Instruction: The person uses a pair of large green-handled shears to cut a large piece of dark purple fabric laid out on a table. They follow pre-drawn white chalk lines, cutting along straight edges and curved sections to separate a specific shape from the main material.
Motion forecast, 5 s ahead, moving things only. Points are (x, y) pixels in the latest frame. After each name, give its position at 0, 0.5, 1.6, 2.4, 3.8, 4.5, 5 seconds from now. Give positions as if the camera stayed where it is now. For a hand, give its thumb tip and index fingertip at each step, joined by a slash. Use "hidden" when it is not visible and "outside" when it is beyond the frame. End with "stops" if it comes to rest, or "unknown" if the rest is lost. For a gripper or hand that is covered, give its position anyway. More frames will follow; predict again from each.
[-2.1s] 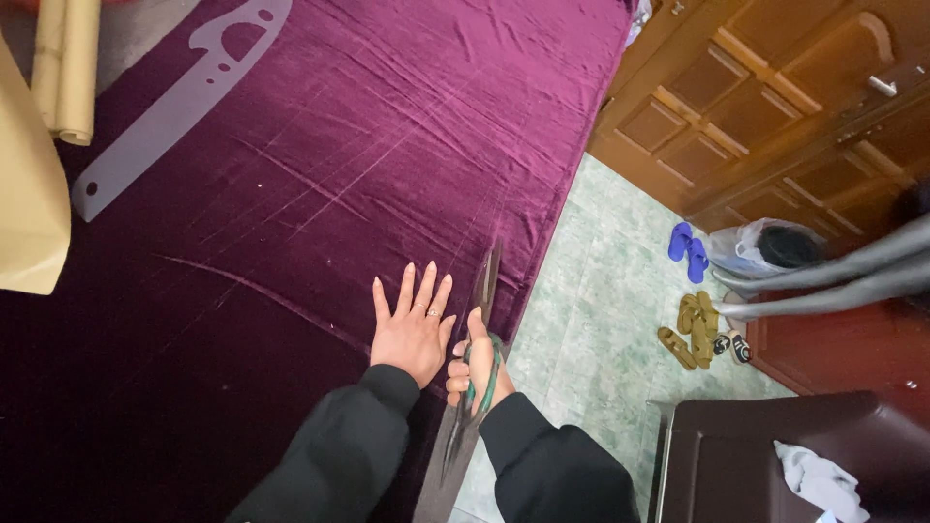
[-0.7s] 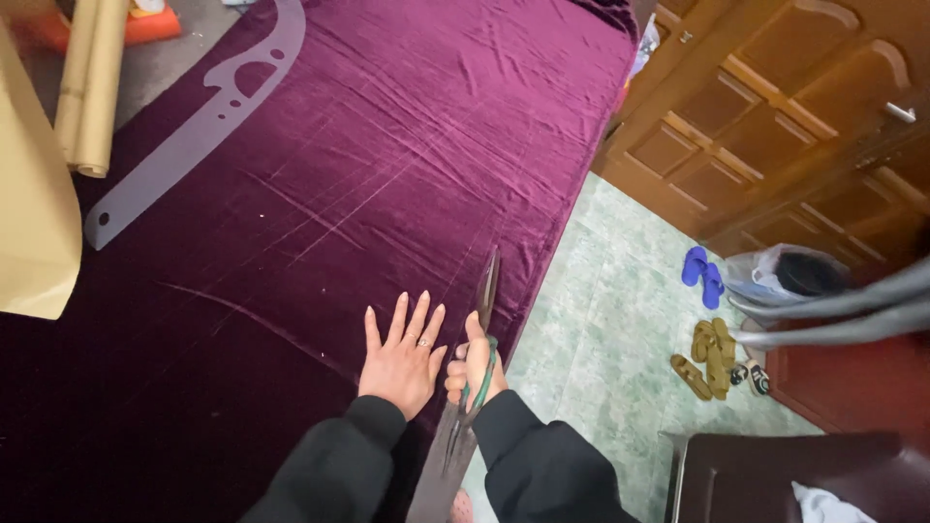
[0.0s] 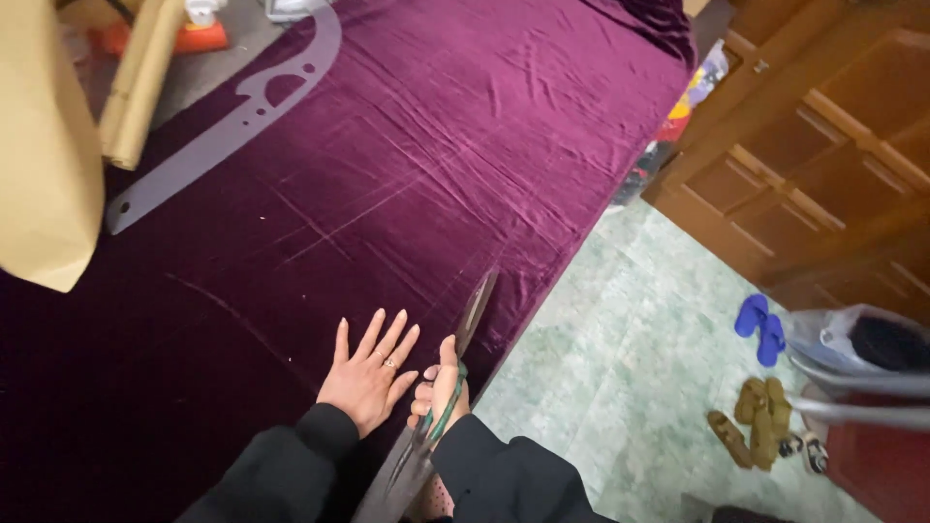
green-handled shears: (461, 349) (460, 350) (462, 328) (471, 305) (486, 279) (491, 265) (500, 253)
left hand: (413, 375)/(418, 326) (455, 270)/(461, 233) stops
right hand: (455, 333)/(433, 377) (454, 333)/(437, 380) (459, 312)/(438, 355) (468, 290)/(451, 331) (485, 261)/(461, 301) (488, 247)/(474, 286) (500, 233)/(478, 271)

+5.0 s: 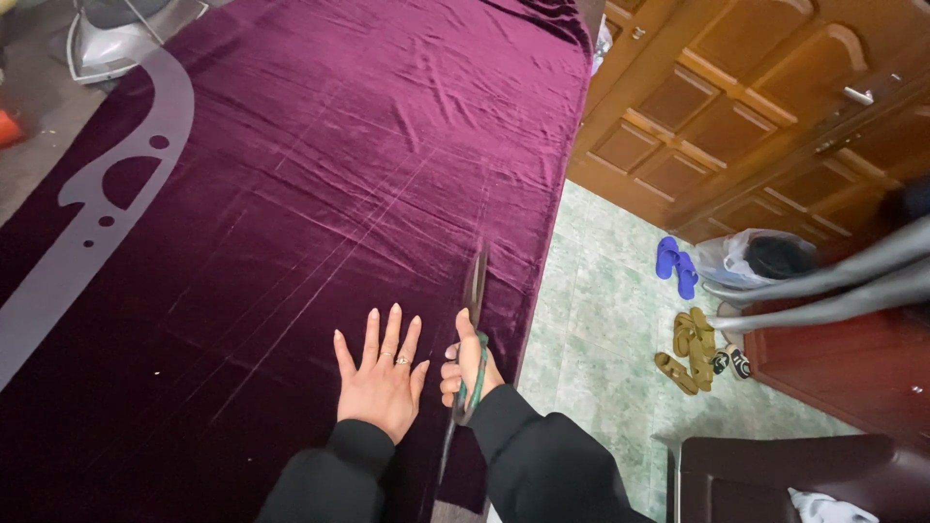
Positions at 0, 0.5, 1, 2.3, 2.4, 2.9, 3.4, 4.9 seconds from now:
green-handled shears: (474, 328) (474, 329) (488, 321) (482, 317) (483, 308) (481, 298) (482, 285) (487, 251)
left hand: (426, 365)/(418, 318) (427, 369)/(418, 321) (435, 365)/(433, 316) (461, 238)/(458, 202) stops
right hand: (468, 306)/(455, 355) (464, 310)/(445, 353) (480, 304)/(464, 353) (473, 303)/(468, 350) (474, 295)/(467, 343) (471, 285)/(466, 329) (476, 270)/(466, 315) (478, 236)/(474, 277)

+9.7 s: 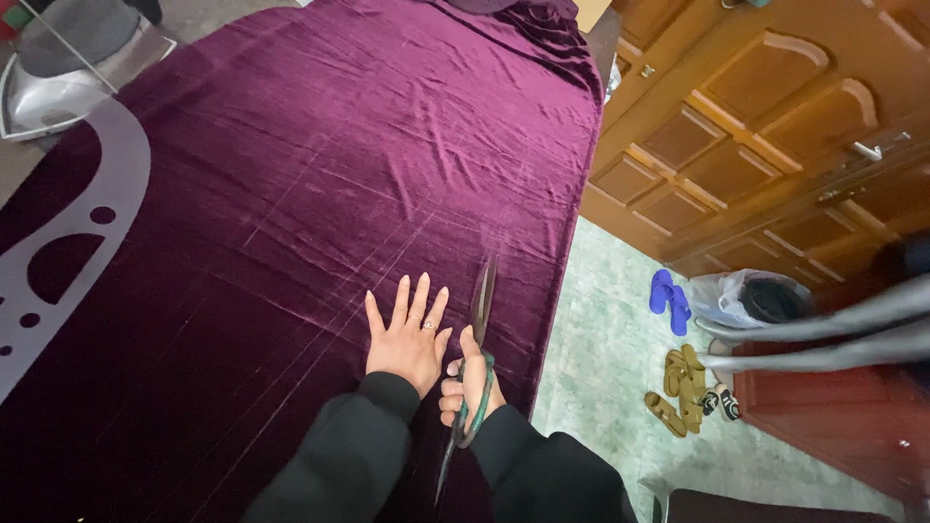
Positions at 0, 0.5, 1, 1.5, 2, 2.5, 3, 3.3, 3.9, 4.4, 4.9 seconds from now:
green-handled shears: (478, 343) (481, 339) (483, 325) (483, 319) (483, 316) (484, 314) (487, 302) (484, 298) (487, 296) (487, 282) (492, 277)
right hand: (473, 323)/(458, 372) (474, 321)/(461, 368) (476, 306)/(460, 352) (472, 303)/(460, 343) (475, 298)/(460, 338) (475, 297)/(459, 336) (478, 287)/(460, 324) (478, 279)/(462, 322) (481, 277)/(459, 322) (480, 264)/(464, 305) (487, 259)/(469, 299)

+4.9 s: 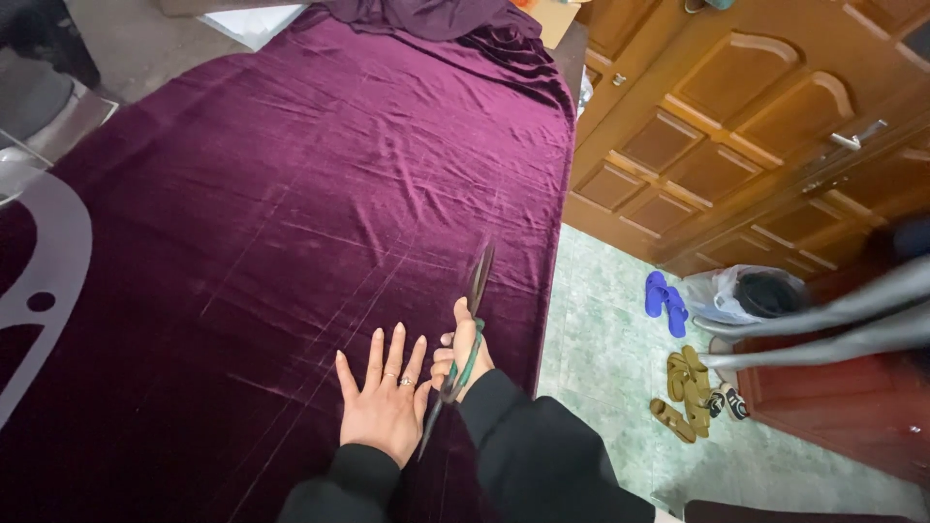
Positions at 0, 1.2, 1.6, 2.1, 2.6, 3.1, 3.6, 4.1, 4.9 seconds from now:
green-handled shears: (472, 314) (481, 295) (483, 292) (492, 289) (500, 281) (495, 278) (491, 273) (490, 265) (496, 253)
left hand: (431, 386)/(422, 338) (433, 385)/(427, 337) (435, 386)/(434, 338) (446, 377)/(448, 327) (455, 273)/(454, 236) (459, 267)/(466, 227) stops
right hand: (465, 295)/(449, 341) (477, 276)/(456, 320) (478, 276)/(465, 318) (490, 271)/(464, 312) (491, 270)/(474, 302) (490, 263)/(471, 296) (487, 257)/(467, 292) (483, 248)/(467, 283) (491, 235)/(476, 274)

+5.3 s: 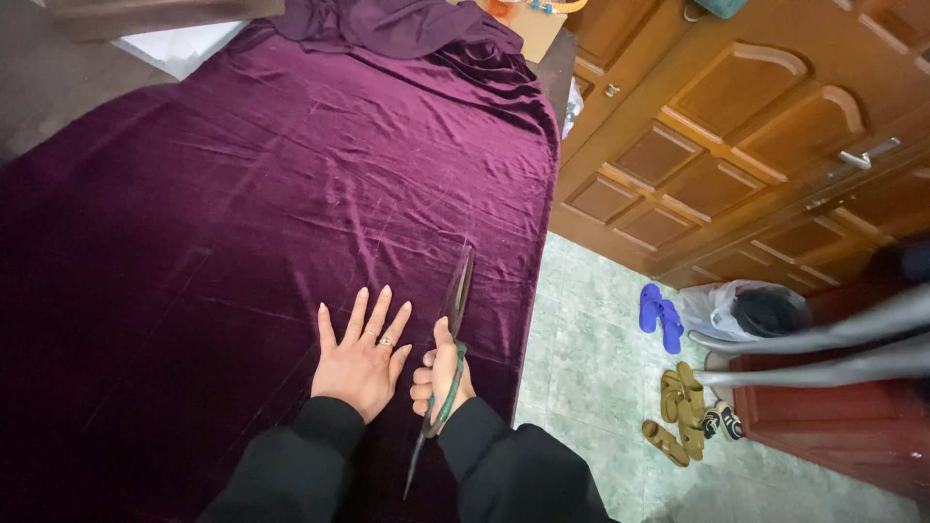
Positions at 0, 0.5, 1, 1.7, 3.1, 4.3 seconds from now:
green-handled shears: (455, 334) (466, 327) (469, 317) (474, 318) (487, 302) (501, 279)
left hand: (409, 350)/(409, 303) (408, 349)/(410, 306) (409, 348)/(409, 308) (407, 354)/(409, 308) (408, 358)/(411, 309) (434, 261)/(425, 223)
right hand: (447, 315)/(433, 362) (457, 310)/(441, 356) (456, 301)/(447, 343) (464, 296)/(456, 345) (475, 284)/(480, 329) (487, 264)/(495, 306)

